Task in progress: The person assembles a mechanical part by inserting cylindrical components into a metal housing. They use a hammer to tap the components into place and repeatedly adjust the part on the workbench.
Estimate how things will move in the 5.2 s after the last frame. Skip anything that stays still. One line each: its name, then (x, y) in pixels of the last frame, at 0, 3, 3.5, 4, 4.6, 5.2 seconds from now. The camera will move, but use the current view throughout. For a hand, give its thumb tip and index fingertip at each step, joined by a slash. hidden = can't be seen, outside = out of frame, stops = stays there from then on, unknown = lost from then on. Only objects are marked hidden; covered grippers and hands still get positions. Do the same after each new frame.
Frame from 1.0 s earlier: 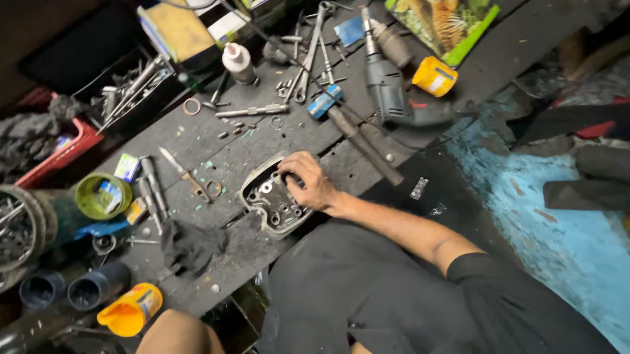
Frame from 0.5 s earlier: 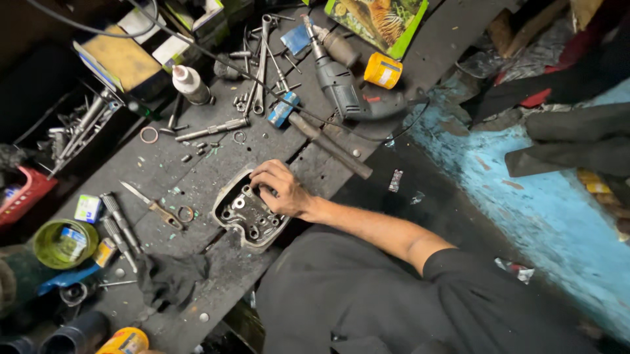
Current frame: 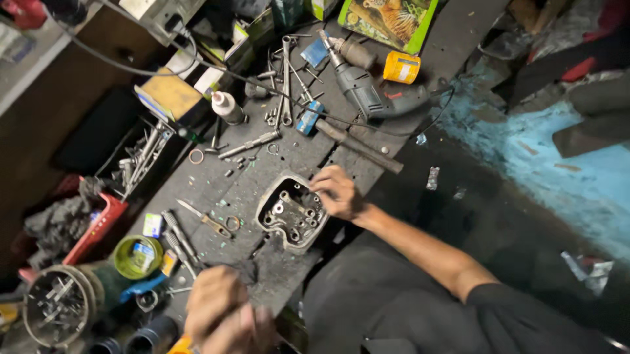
metal cylinder head housing: (292, 212) (292, 212) (292, 212) (292, 212) (289, 192) (314, 159)
right hand: (321, 189)/(316, 189) (538, 54)/(533, 49) (542, 53)/(537, 45) (537, 54)/(532, 47) (542, 32)/(548, 22) (317, 117)/(306, 103)

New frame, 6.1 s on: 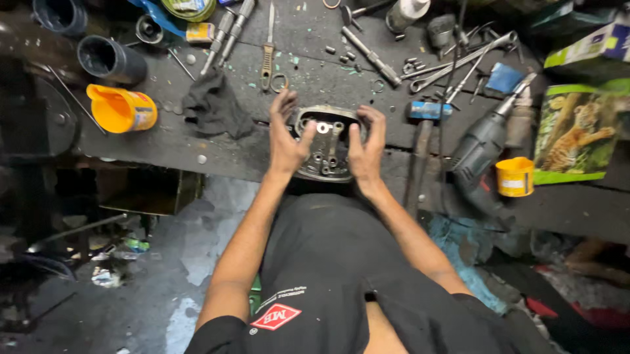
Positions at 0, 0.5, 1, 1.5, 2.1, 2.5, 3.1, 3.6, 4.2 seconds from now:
metal cylinder head housing: (328, 145) (331, 146) (315, 142) (317, 144) (295, 134) stops
dark gray rag: (216, 106) (216, 106) (216, 106) (209, 102) (247, 195) (352, 160) (290, 143) (239, 136) (188, 109)
left hand: (314, 121)/(284, 90) (323, 117)/(305, 86) (291, 114)/(289, 99) (219, 107)/(204, 102) (241, 194)/(252, 185) (263, 157)/(270, 143) (276, 157)/(281, 135) (251, 157)/(249, 109) (270, 95)/(270, 90)
right hand: (353, 125)/(359, 112) (357, 137)/(358, 117) (352, 130)/(358, 116) (360, 137)/(366, 127) (277, 221)/(283, 202) (347, 176)/(351, 160) (321, 161)/(319, 139) (327, 171)/(322, 161) (282, 259)/(246, 201)

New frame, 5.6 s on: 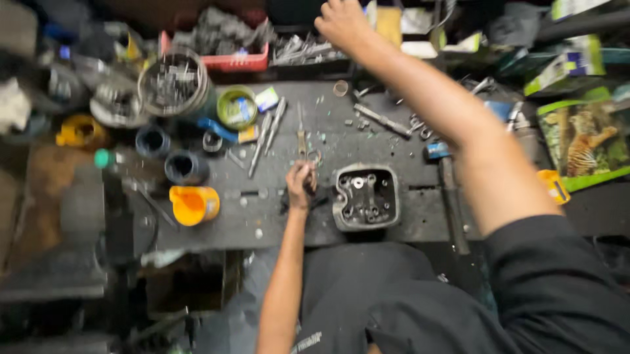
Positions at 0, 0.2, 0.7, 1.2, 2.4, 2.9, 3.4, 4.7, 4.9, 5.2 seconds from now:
steel hammer with long dark handle: (581, 28) hidden hidden hidden outside outside outside (299, 127) (357, 114) (357, 114)
thin-stemmed engine valve: hidden hidden outside (363, 163) (373, 166) (329, 203) (383, 184) hidden hidden hidden
left hand: (302, 166)/(310, 168) (300, 155)/(307, 157) (294, 155)/(301, 159) (291, 157)/(298, 162) (364, 157)/(376, 162) (319, 198)/(333, 197) (421, 207)/(383, 189) (255, 180)/(249, 188) (335, 171)/(346, 175) (407, 175)/(414, 181)
right hand: (324, 31)/(323, 25) (318, 20)/(322, 18) outside (369, 161)/(360, 161) outside unknown

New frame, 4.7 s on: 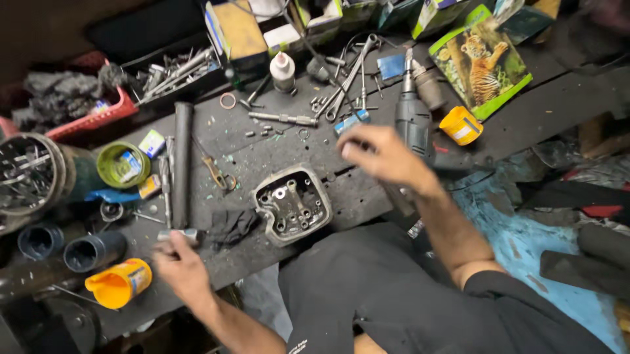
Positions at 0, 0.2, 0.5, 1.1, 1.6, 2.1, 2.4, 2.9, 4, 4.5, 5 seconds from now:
steel hammer with long dark handle: (181, 182) (191, 173) stops
thin-stemmed engine valve: hidden hidden hidden (258, 222) (290, 204) (322, 180) (322, 181) (321, 179) (310, 193) hidden hidden
small metal valve guide tube: hidden hidden hidden hidden (352, 126) (343, 162) (341, 168) (341, 171) (326, 185) (391, 114) hidden
left hand: (180, 234)/(179, 243) (251, 201)/(264, 200) (312, 184)/(323, 186) (254, 220)/(255, 206) (299, 208)/(296, 195) (339, 179)/(327, 166) (336, 179)/(327, 166) (337, 179)/(332, 168) (312, 183)/(295, 162) (267, 184)/(265, 175) (263, 183)/(260, 175)
right hand: (351, 146)/(347, 141) (414, 3)/outside outside outside (359, 125)/(351, 116) (346, 166)/(345, 156) (343, 172)/(348, 161) (335, 178)/(338, 166) (331, 187)/(329, 177) (390, 115)/(386, 110) outside

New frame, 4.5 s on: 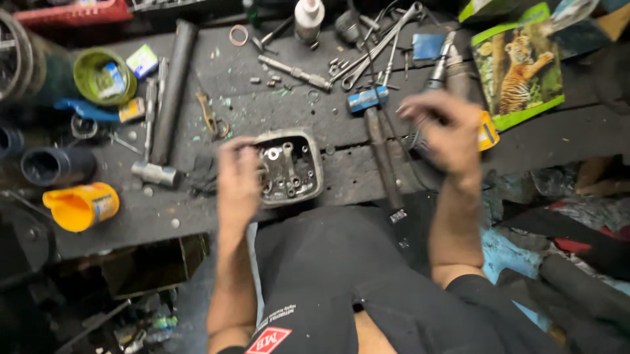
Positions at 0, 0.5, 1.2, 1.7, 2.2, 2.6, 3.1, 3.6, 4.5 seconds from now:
thin-stemmed engine valve: hidden hidden (251, 156) (245, 158) (245, 156) (266, 155) (311, 148) (308, 150) (296, 164)
small metal valve guide tube: hidden hidden hidden hidden hidden (418, 28) (337, 119) (332, 136) (313, 153)
left hand: (249, 149)/(250, 139) (246, 146)/(245, 136) (244, 159)/(245, 151) (246, 158)/(249, 150) (252, 153)/(255, 145) (265, 165)/(265, 151) (307, 156)/(307, 147) (305, 159)/(303, 151) (298, 167)/(283, 149)
right hand: (407, 111)/(406, 104) outside outside outside outside (423, 32)/(428, 7) (345, 123)/(341, 103) (334, 143)/(345, 105) (310, 159)/(309, 146)

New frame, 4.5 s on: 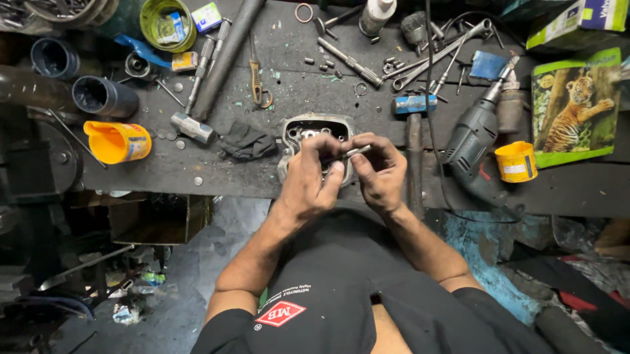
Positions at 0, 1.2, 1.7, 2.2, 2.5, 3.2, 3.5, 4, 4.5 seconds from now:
thin-stemmed engine valve: (340, 157) (342, 159) (342, 159) (343, 166) (353, 158) (351, 156) (358, 161) (356, 161) (353, 158)
small metal valve guide tube: (358, 150) (325, 142) (325, 141) (328, 151) (323, 141) (320, 138) (332, 153) (341, 146) (338, 142)
left hand: (342, 161)/(333, 139) (311, 138)/(326, 136) (327, 141)/(331, 137) (334, 151)/(333, 152) (313, 144)/(322, 131) (308, 151)/(329, 134) (325, 162)/(341, 145) (352, 163)/(351, 142) (346, 147)/(346, 150)
right hand: (353, 156)/(356, 142) (366, 185)/(354, 184) (351, 181)/(346, 181) (353, 179)/(348, 180) (385, 167)/(376, 181) (383, 173)/(376, 183) (391, 166)/(384, 180) (377, 174)/(366, 181) (362, 171)/(356, 177)

